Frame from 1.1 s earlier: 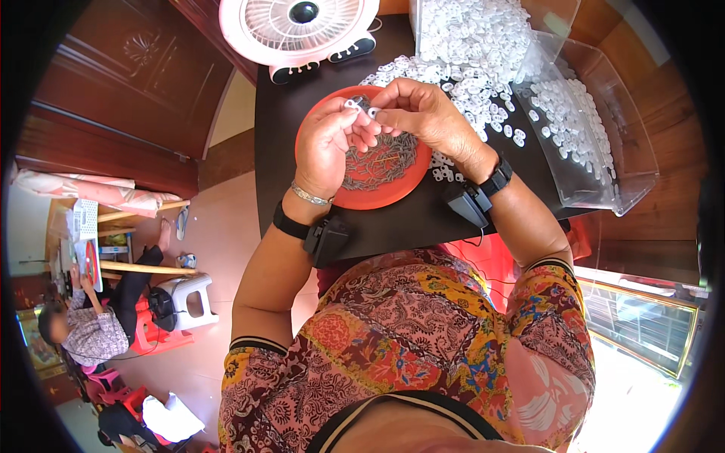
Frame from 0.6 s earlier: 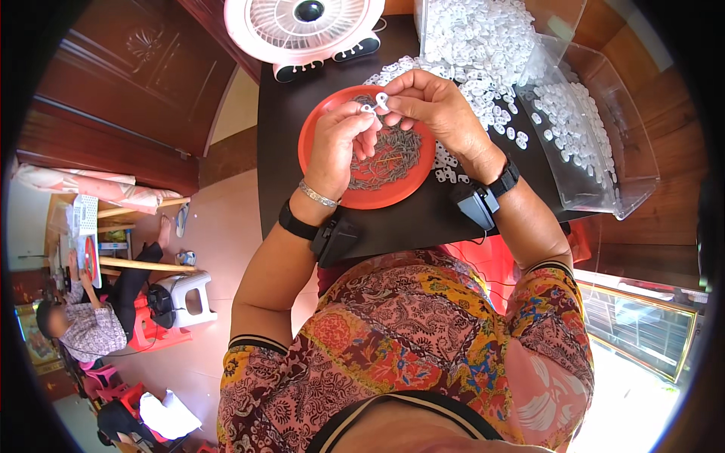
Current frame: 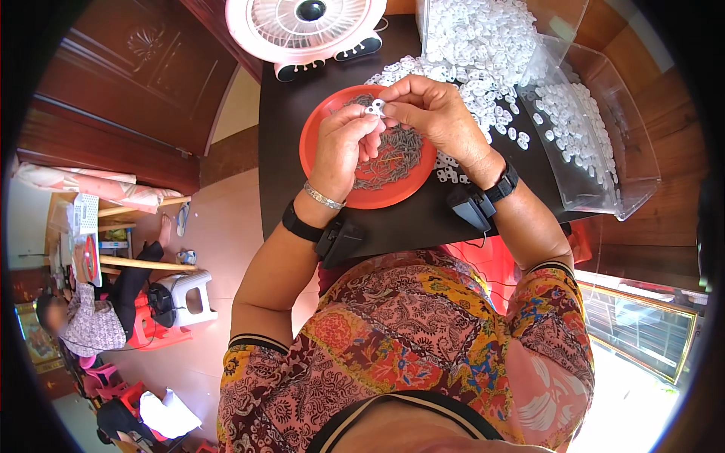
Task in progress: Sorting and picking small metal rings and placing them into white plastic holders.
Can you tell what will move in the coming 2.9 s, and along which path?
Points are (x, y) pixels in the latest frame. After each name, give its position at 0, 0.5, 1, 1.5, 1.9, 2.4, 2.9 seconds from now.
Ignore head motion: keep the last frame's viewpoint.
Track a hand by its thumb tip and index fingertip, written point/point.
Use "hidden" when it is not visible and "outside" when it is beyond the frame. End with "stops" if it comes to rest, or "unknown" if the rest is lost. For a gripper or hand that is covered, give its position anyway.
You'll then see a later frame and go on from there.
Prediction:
left hand: (371, 116)/(380, 130) (365, 114)/(380, 123) (366, 112)/(380, 126) (361, 110)/(378, 118) (359, 107)/(374, 115) (363, 106)/(375, 119) (365, 108)/(373, 122)
right hand: (389, 109)/(383, 100) (381, 126)/(377, 110) (381, 125)/(378, 106) (377, 130)/(371, 106) (379, 122)/(385, 99) (380, 120)/(380, 104) (385, 124)/(377, 102)

